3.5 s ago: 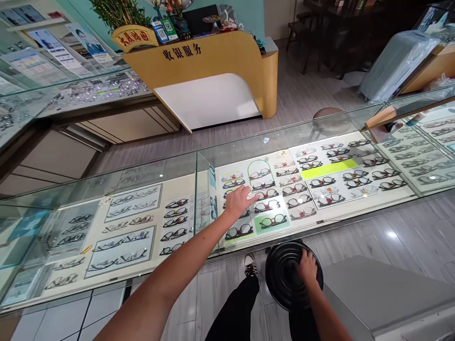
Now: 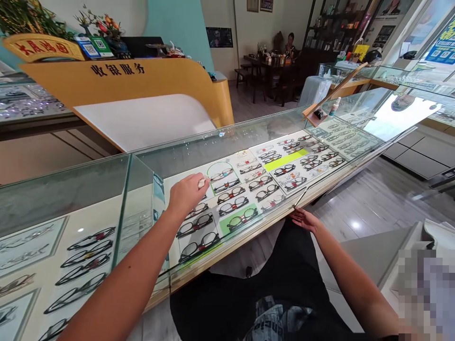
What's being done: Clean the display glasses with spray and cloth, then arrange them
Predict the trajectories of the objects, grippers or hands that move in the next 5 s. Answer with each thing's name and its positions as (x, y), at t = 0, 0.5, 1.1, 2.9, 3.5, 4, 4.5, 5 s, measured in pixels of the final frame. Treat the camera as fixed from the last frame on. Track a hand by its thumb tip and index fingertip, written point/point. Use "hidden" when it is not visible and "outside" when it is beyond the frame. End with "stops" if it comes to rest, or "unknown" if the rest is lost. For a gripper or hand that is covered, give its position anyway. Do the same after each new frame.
beige cleaning cloth: (201, 183) (200, 188) (199, 188) (192, 185) stops
glass-fronted drawer with pink papers: (323, 188) (328, 196) (340, 206) (337, 210) stops
dark eyeglasses with red tag: (294, 183) (294, 183) (294, 183) hidden (290, 183) (292, 183) (310, 187) (339, 209)
right hand: (295, 208)/(293, 210) (309, 228)/(311, 228) (318, 254)/(321, 257) unknown

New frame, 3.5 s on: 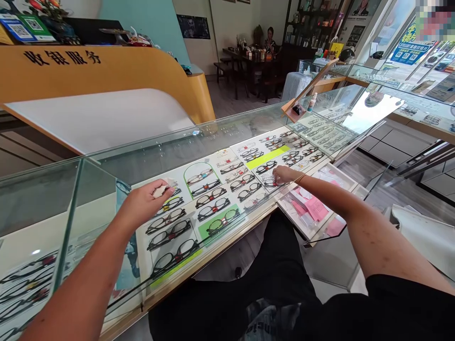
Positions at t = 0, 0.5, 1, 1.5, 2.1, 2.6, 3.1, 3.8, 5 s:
dark eyeglasses with red tag: (272, 181) (274, 181) (291, 183) (315, 205) (266, 163) (262, 156) (263, 152) stops
black eyeglasses with orange tag: (266, 168) (266, 168) (266, 168) (266, 168) (266, 168) (266, 168) (266, 168) (266, 168) (297, 193)
right hand: (271, 182)/(271, 177) (274, 182)/(274, 177) (289, 185)/(291, 182) (313, 207)/(315, 205) (275, 156)/(275, 157) (270, 149)/(268, 151) (270, 147)/(264, 148) (290, 191)/(294, 190) (308, 194)/(300, 198)

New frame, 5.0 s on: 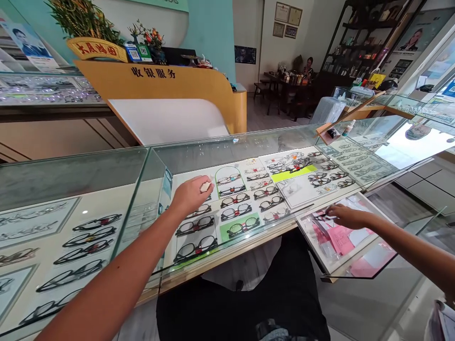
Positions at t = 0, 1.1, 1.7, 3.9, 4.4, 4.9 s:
beige cleaning cloth: (205, 187) (204, 183) (205, 184) (196, 170) (198, 168) (198, 175)
black eyeglasses with orange tag: (323, 216) (282, 153) stops
black eyeglasses: (321, 182) hidden hidden hidden (300, 186) (339, 212)
left hand: (212, 184)/(210, 187) (210, 181)/(208, 183) (211, 182)/(208, 185) (197, 175)/(198, 166) (201, 177)/(202, 166) (187, 171)/(188, 160)
right hand: (335, 220)/(325, 222) (283, 154)/(283, 158) (302, 161)/(306, 163) unknown

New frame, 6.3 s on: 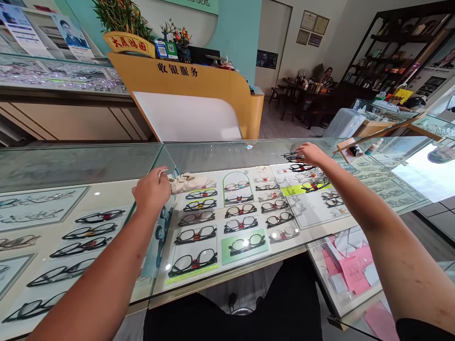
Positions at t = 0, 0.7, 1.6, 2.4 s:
beige cleaning cloth: (191, 182) (189, 183) (180, 183) (189, 182)
small white tag: (249, 146) (249, 146) (262, 143) hidden
right hand: (301, 159)/(297, 158) (273, 146)/(270, 147) (259, 138)/(263, 141) unknown

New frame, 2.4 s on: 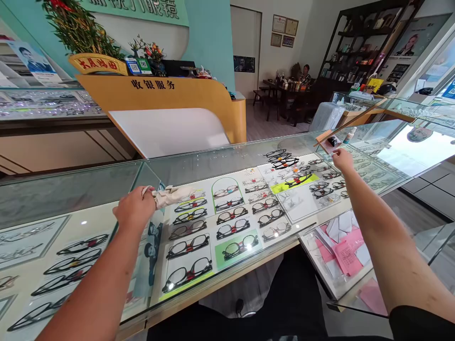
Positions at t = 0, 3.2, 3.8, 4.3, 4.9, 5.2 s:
clear eyeglasses with red tag: hidden hidden (282, 154) (271, 148) stops
left hand: (147, 189)/(153, 191) (185, 190)/(179, 183) (181, 190)/(160, 185) (180, 190)/(164, 186) (181, 189)/(166, 185) (184, 191)/(168, 187)

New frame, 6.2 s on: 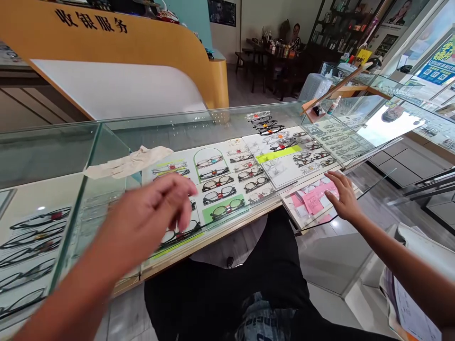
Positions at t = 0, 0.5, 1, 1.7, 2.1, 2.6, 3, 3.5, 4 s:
glass-fronted drawer with pink papers: (316, 201) (306, 187) (310, 181) stops
glass-fronted drawer with small tools: (217, 235) (220, 231) (221, 234) (232, 238) (234, 246) stops
left hand: (186, 183)/(191, 199) (224, 238)/(222, 239) (218, 238)/(217, 239) (210, 281)/(217, 260) (243, 258)/(220, 276) (266, 210)/(266, 213) (262, 194)/(261, 189) (263, 195)/(261, 196) (268, 204)/(266, 207)
right hand: (324, 190)/(323, 174) (306, 165)/(302, 159) (307, 160)/(300, 160) (310, 159)/(301, 162) (304, 160)/(302, 162) (313, 152)/(308, 162) (312, 153)/(308, 164) stops

